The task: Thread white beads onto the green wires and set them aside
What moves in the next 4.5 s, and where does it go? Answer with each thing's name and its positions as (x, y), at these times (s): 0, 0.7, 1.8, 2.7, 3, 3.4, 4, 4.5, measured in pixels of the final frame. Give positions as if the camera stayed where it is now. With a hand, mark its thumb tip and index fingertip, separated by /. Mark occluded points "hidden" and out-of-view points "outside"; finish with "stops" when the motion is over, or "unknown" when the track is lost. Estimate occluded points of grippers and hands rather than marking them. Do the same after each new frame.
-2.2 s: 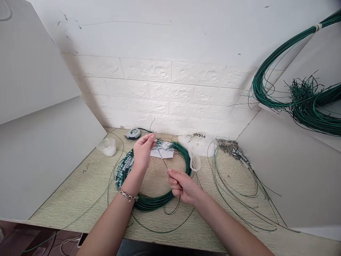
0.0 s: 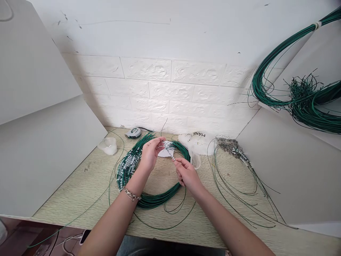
green wire with white beads: (173, 157) (173, 157) (175, 158) (179, 160) (179, 161) (178, 159) (176, 164) (178, 163)
left hand: (161, 139)/(164, 138) (164, 141)/(167, 140) (169, 145)/(173, 145) (179, 155)/(182, 155) (180, 157)/(181, 154) (181, 157)/(180, 146) (181, 123)/(179, 127) (196, 133)/(195, 136)
right hand: (174, 161)/(173, 162) (174, 160)/(172, 162) (175, 161)/(172, 163) (179, 157)/(176, 161) (178, 159)/(175, 163) (178, 160)/(177, 164) (177, 168)/(175, 174) (179, 166)/(176, 172)

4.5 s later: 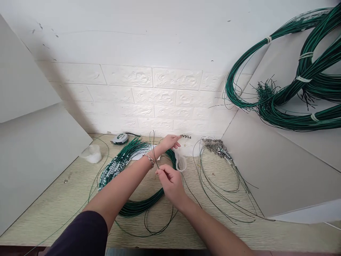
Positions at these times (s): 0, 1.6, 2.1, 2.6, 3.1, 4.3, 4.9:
green wire with white beads: (158, 168) (250, 222) (221, 208) (182, 189) (160, 203) (141, 211) (156, 190)
left hand: (181, 137)/(181, 140) (172, 196)/(178, 196) (172, 198)/(180, 197) (158, 186)/(167, 172) (158, 171)/(165, 173) (146, 151)/(141, 161) (161, 155)/(162, 160)

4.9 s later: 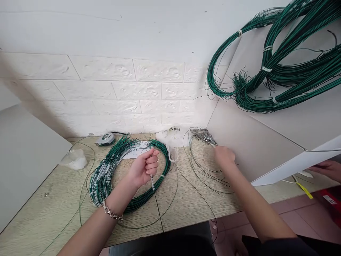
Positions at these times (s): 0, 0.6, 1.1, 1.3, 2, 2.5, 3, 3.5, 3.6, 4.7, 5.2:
green wire with white beads: (152, 183) (151, 186) (151, 187) (151, 187) (151, 187) (153, 189) (154, 189) (153, 189) (153, 189) (133, 190) (127, 186)
small bunch of beaded green wires: (214, 144) (213, 145) (214, 143) (213, 144) (212, 121) (207, 109) (203, 140) (203, 141) (203, 141) (192, 132) (171, 145)
left hand: (154, 149)/(155, 154) (153, 154)/(155, 157) (153, 155)/(156, 157) (153, 156)/(156, 158) (153, 156)/(157, 159) (156, 157)/(161, 160) (158, 158)/(162, 161) (157, 159)/(161, 161) (157, 158)/(161, 161) (139, 158)/(144, 163) (130, 156)/(134, 160)
right hand: (218, 153)/(217, 153) (218, 151)/(216, 150) (218, 147)/(219, 145) (217, 146)/(218, 144) (218, 127)/(218, 127) (214, 113)/(216, 113) (209, 143)/(209, 144) (210, 146)/(210, 148) (211, 147)/(210, 149) (199, 133)/(203, 130) unknown

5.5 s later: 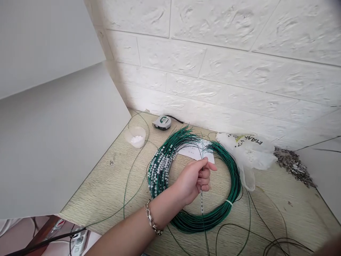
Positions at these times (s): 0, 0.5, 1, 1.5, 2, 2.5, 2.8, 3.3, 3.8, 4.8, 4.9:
green wire with white beads: (202, 202) (199, 203) (194, 190) (186, 182) (183, 181) (184, 183) (183, 175) (181, 175) stops
small bunch of beaded green wires: (272, 192) (223, 210) (211, 188) (197, 180) (202, 168) (200, 172) (196, 164) (193, 165) (187, 162) (189, 157) (188, 157)
left hand: (208, 159)/(213, 169) (214, 161)/(204, 173) (208, 155)/(203, 163) (195, 143)/(196, 151) (203, 146)/(200, 157) (205, 150)/(204, 155) (196, 142)/(196, 148) (192, 143)/(193, 148) (181, 137)/(183, 141) stops

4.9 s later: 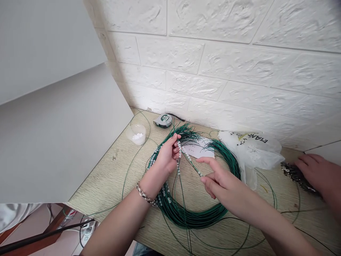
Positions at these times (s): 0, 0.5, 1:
right hand: (202, 177)/(196, 166) (200, 177)/(203, 183) (199, 191)/(182, 172)

